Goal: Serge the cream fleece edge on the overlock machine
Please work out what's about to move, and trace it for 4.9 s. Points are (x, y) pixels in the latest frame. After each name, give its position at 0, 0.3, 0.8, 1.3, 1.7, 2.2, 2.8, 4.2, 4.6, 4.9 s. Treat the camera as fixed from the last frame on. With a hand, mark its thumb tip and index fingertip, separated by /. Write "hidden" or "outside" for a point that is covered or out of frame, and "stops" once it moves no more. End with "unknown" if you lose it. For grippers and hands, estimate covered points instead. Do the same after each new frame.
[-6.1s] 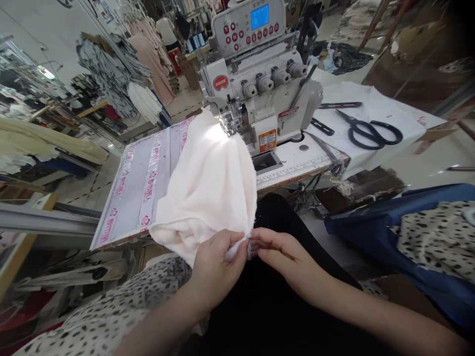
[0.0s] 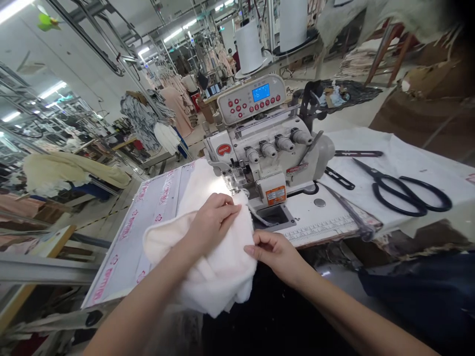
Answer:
cream fleece hood with spotted panel: (208, 242) (205, 239) (203, 234) (191, 240) (204, 245) (215, 240) (218, 248) (202, 249) (194, 242) (189, 251)
left hand: (237, 213)/(242, 211) (229, 205)/(237, 199) (190, 277)/(195, 259) (206, 316)/(197, 324) outside/(228, 329) (231, 230)/(232, 216) (220, 212)/(225, 202) (184, 230)/(171, 200) (173, 282)/(166, 256) (178, 316)/(173, 305)
right hand: (246, 247)/(256, 254) (242, 226)/(252, 232) (244, 258)/(243, 244) (226, 261)/(227, 239) (253, 257)/(245, 269) (250, 254)/(261, 267) (253, 262)/(248, 276) (230, 313)/(226, 304) (236, 262)/(241, 236) (204, 314)/(202, 278)

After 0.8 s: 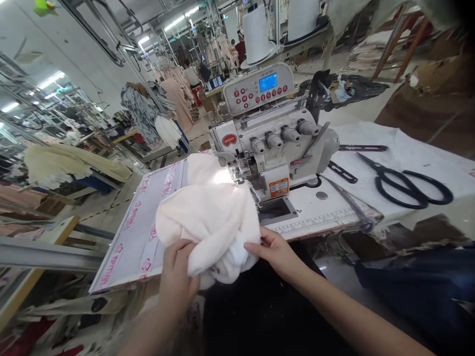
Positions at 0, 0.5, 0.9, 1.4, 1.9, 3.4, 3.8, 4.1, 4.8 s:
cream fleece hood with spotted panel: (208, 222) (196, 227) (209, 232) (219, 228) (223, 235) (208, 235) (200, 228) (195, 236) (213, 256)
left hand: (195, 262)/(199, 245) (212, 296)/(203, 303) (257, 338)/(232, 309) (235, 218)/(236, 206) (225, 201)/(229, 192) (190, 217)/(177, 188) (181, 264)/(173, 240) (187, 292)/(182, 284) outside
right hand: (248, 245)/(246, 233) (229, 248)/(231, 228) (257, 244)/(248, 255) (253, 241)/(264, 254) (257, 247)/(252, 261) (235, 293)/(230, 286) (240, 247)/(245, 224) (209, 295)/(206, 263) outside

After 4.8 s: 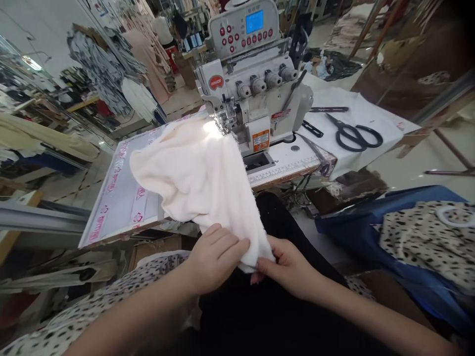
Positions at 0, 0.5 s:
left hand: (239, 252)/(250, 245) (247, 265)/(262, 262)
right hand: (249, 264)/(248, 261) (258, 277)/(265, 289)

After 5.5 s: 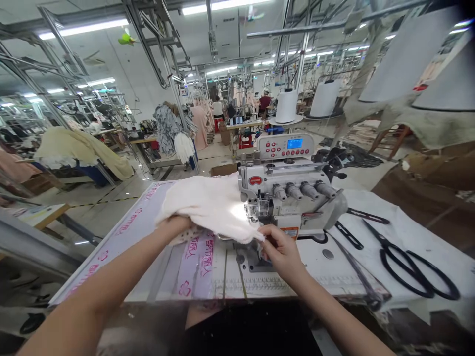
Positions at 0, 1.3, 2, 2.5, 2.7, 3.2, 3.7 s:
cream fleece hood with spotted panel: (208, 206) (198, 205) (185, 214) (183, 284) (192, 286) (149, 324) outside
right hand: (261, 238)/(258, 242) (267, 242)/(260, 235) (277, 264)/(275, 258) (221, 278)/(225, 253) (216, 278)/(215, 256) (173, 313)/(167, 306) (215, 314)/(211, 298)

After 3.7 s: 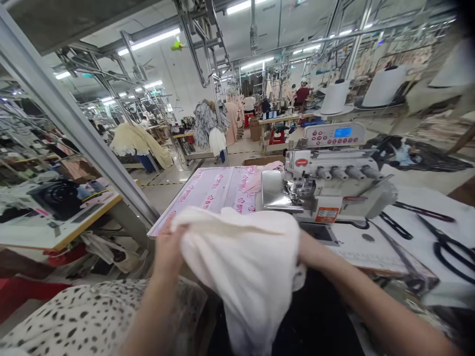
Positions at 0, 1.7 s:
cream fleece hood with spotted panel: (241, 267) outside
right hand: (272, 240)/(267, 234) (82, 245)/(97, 240)

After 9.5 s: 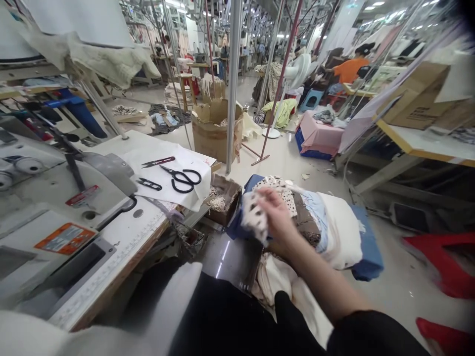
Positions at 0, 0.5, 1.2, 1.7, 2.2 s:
spotted fleece piece with white-trimmed ears: (255, 216) (140, 336) (177, 303) (173, 332) (170, 330)
right hand: (257, 201)/(258, 197) (171, 335)/(168, 272) (210, 262)/(204, 274) (185, 279)/(186, 280) (191, 282)/(188, 269)

